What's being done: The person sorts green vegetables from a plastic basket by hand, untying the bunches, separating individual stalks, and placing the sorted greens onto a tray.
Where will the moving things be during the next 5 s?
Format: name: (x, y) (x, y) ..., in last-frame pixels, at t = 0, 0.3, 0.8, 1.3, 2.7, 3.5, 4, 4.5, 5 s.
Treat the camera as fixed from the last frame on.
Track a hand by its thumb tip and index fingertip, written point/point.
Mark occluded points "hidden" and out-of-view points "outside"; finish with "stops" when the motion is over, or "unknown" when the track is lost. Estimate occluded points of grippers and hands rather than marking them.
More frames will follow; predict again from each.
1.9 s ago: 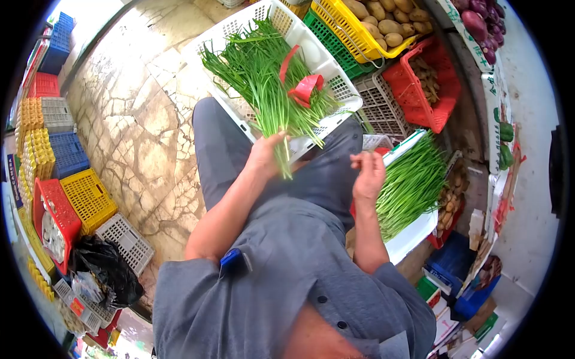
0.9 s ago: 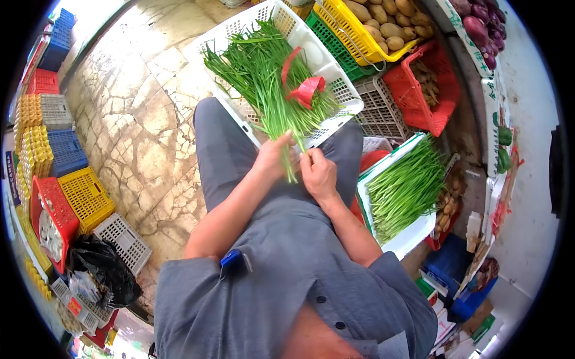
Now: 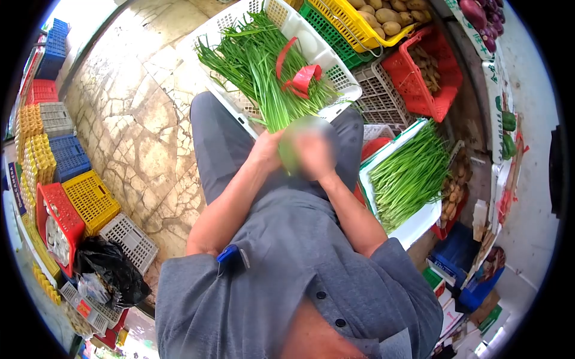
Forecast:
handful of green chives: (277, 112) (276, 113) (273, 111) (273, 110) (285, 124) (285, 121) (288, 121) (285, 120) (292, 112)
single chive leaf: hidden hidden hidden hidden hidden (307, 143) (309, 137) (323, 153) (390, 141)
left hand: (292, 126)/(293, 121) (292, 126)/(292, 121) (287, 124)/(288, 122) (288, 129)/(288, 126) (288, 137)/(295, 136) (292, 134)/(301, 132) (299, 138)/(302, 139) (297, 135)/(299, 134) (304, 139)/(304, 135)
right hand: (298, 138)/(299, 139) (297, 138)/(299, 139) (318, 141)/(314, 143) (414, 143)/(409, 143) (303, 141)/(304, 144) (315, 140)/(316, 135) (312, 143)/(315, 136) (325, 162)/(331, 154) (401, 147)/(403, 144)

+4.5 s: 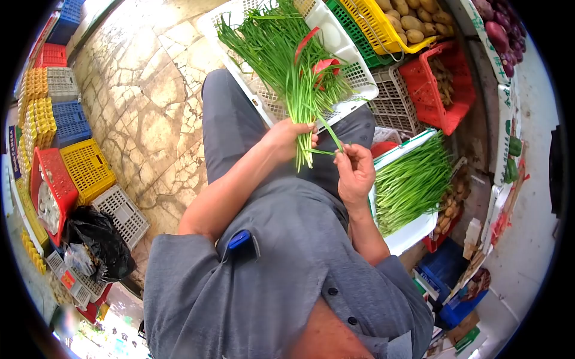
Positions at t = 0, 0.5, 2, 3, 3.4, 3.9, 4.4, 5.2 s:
handful of green chives: (301, 108) (311, 100) (229, 147) (226, 147) (221, 153) (218, 157) (224, 152) (218, 160)
single chive leaf: (338, 145) (401, 145) hidden hidden hidden hidden hidden hidden
left hand: (311, 125)/(314, 124) (319, 129)/(319, 126) (203, 189)/(206, 193) (201, 193)/(203, 198) (201, 192)/(205, 194) (200, 192)/(205, 194) (194, 200)/(197, 201) (190, 207)/(196, 208)
right hand: (339, 155)/(346, 147) (411, 152)/(413, 150) (368, 90)/(365, 89) (331, 93)/(330, 98) (246, 133)/(245, 129) (244, 139)/(244, 138) (375, 110)/(374, 104) (256, 118)/(264, 110)

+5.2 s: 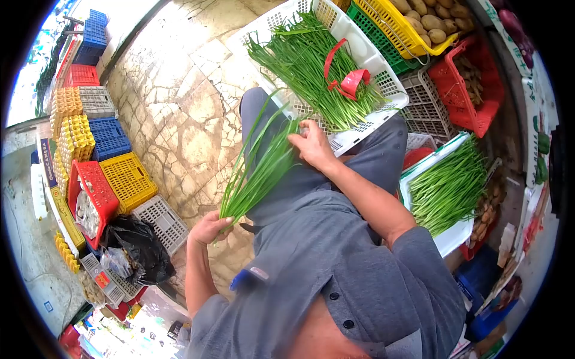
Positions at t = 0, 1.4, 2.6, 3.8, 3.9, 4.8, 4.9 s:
handful of green chives: (258, 175) (235, 153) (500, 203) hidden hidden hidden hidden
left hand: (232, 219)/(237, 219) (211, 199)/(217, 195) (489, 220)/(484, 210) (318, 117)/(319, 110) (301, 112)/(302, 106) (283, 113)/(286, 110) (283, 113)/(286, 109)
right hand: (292, 135)/(300, 125) (413, 94)/(408, 93) (470, 219)/(473, 209) (397, 152)/(405, 140) (380, 134)/(392, 120) (361, 118)/(355, 117) (360, 121)/(353, 121)

